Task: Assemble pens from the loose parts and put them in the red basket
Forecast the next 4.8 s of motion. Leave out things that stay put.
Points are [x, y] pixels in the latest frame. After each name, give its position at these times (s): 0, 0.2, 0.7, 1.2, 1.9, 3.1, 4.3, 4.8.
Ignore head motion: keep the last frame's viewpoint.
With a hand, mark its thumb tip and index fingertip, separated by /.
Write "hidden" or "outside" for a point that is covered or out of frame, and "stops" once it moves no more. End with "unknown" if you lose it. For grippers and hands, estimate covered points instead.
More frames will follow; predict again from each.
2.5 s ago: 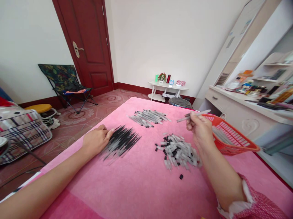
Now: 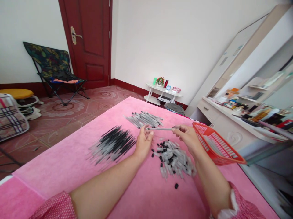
translucent grey pen barrel: [164, 129] [167, 132] [174, 131] [173, 132] [173, 133] [173, 133] [182, 132] [185, 132]
left hand: [154, 133]/[151, 126] [156, 135]/[155, 132] [158, 136]/[157, 135] [155, 132]/[156, 139] [159, 134]/[157, 143] [159, 135]/[158, 142] [158, 136]/[157, 145] [163, 144]/[165, 145]
right hand: [172, 129]/[172, 130] [176, 130]/[176, 131] [176, 129]/[174, 130] [175, 130]/[173, 131] [174, 131]/[173, 131] [175, 131]/[173, 131] [185, 128]/[183, 129] [189, 128]/[188, 129]

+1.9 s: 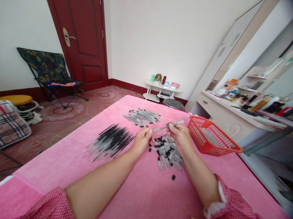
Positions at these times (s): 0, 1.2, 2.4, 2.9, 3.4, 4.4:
translucent grey pen barrel: [168, 126] [168, 127] [177, 124] [180, 125] [183, 123] [161, 131]
left hand: [154, 129]/[153, 138] [154, 129]/[154, 137] [153, 130]/[153, 140] [158, 137]/[161, 139] [156, 134]/[156, 139] [154, 136]/[159, 136]
right hand: [169, 124]/[168, 125] [170, 124]/[168, 125] [179, 121]/[178, 122] [184, 120]/[183, 122] [184, 119]/[182, 120] [166, 126]/[166, 129]

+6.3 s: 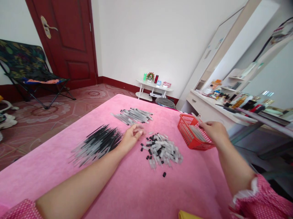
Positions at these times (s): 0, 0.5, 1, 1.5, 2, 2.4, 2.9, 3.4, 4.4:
translucent grey pen barrel: hidden hidden [148, 118] [140, 128] [141, 130] [139, 129] [140, 130] [139, 129] [129, 118]
left hand: [144, 131]/[143, 129] [144, 138]/[146, 139] [145, 136]/[146, 137] [140, 127]/[142, 126] [142, 130]/[141, 130] [141, 128]/[141, 128] [142, 128]/[141, 128] [143, 129]/[144, 128] [136, 122]/[136, 123]
right hand: [199, 123]/[201, 128] [153, 123]/[150, 122] [148, 122]/[147, 120] [145, 131]/[143, 134] [146, 137]/[147, 140] [142, 135]/[143, 142] [144, 137]/[145, 139] [143, 137]/[145, 144] [143, 139]/[148, 145]

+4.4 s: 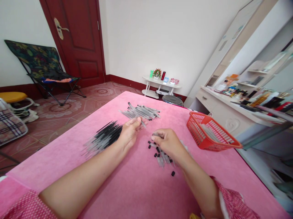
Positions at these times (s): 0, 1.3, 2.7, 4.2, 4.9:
translucent grey pen barrel: [137, 114] [158, 129] [158, 132] [161, 132] [175, 128]
left hand: [145, 119]/[144, 120] [155, 127]/[156, 125] [153, 126]/[148, 140] [149, 125]/[152, 130] [148, 129]/[144, 132]
right hand: [152, 136]/[157, 142] [162, 133]/[163, 139] [160, 134]/[156, 135] [161, 133]/[157, 132] [171, 129]/[168, 128]

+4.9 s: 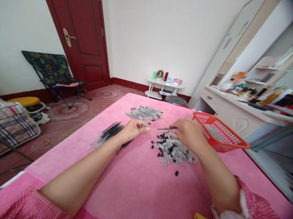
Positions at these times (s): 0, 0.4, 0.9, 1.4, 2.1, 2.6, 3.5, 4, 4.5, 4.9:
translucent grey pen barrel: [178, 128] [177, 126] [182, 121] [224, 109] [207, 117] hidden hidden hidden hidden hidden
translucent grey pen barrel: hidden hidden hidden hidden hidden [161, 113] [156, 124] [170, 118] [200, 109] [177, 116]
thin black ink refill: [160, 129] [104, 128] hidden hidden hidden hidden hidden hidden hidden hidden
left hand: [151, 129]/[147, 132] [105, 129]/[103, 133] [135, 131]/[130, 136] [162, 122]/[164, 128] [159, 127]/[161, 133] [158, 126]/[161, 134] [154, 120]/[157, 121] [166, 127]/[164, 128] [168, 127]/[168, 137] [170, 133]/[170, 139]
right hand: [174, 129]/[171, 128] [176, 127]/[172, 125] [177, 123]/[173, 120] [216, 108]/[217, 104] [201, 117]/[199, 116] [164, 116]/[163, 113] [157, 129]/[157, 129] [166, 119]/[163, 120] [194, 107]/[190, 110] [174, 116]/[171, 117]

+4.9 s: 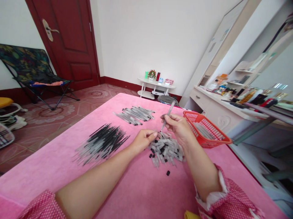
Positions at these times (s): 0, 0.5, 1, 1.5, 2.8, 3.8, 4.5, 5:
translucent grey pen barrel: [168, 116] [156, 126] [156, 130] [157, 130] [162, 129] [164, 127] [186, 121] [200, 117]
left hand: [161, 134]/[161, 139] [149, 124]/[150, 118] [147, 124]/[146, 130] [147, 124]/[145, 134] unknown
right hand: [165, 116]/[162, 117] [161, 133]/[158, 136] [162, 133]/[158, 134] [162, 133]/[157, 133] [165, 130]/[161, 128] [169, 127]/[165, 126] unknown

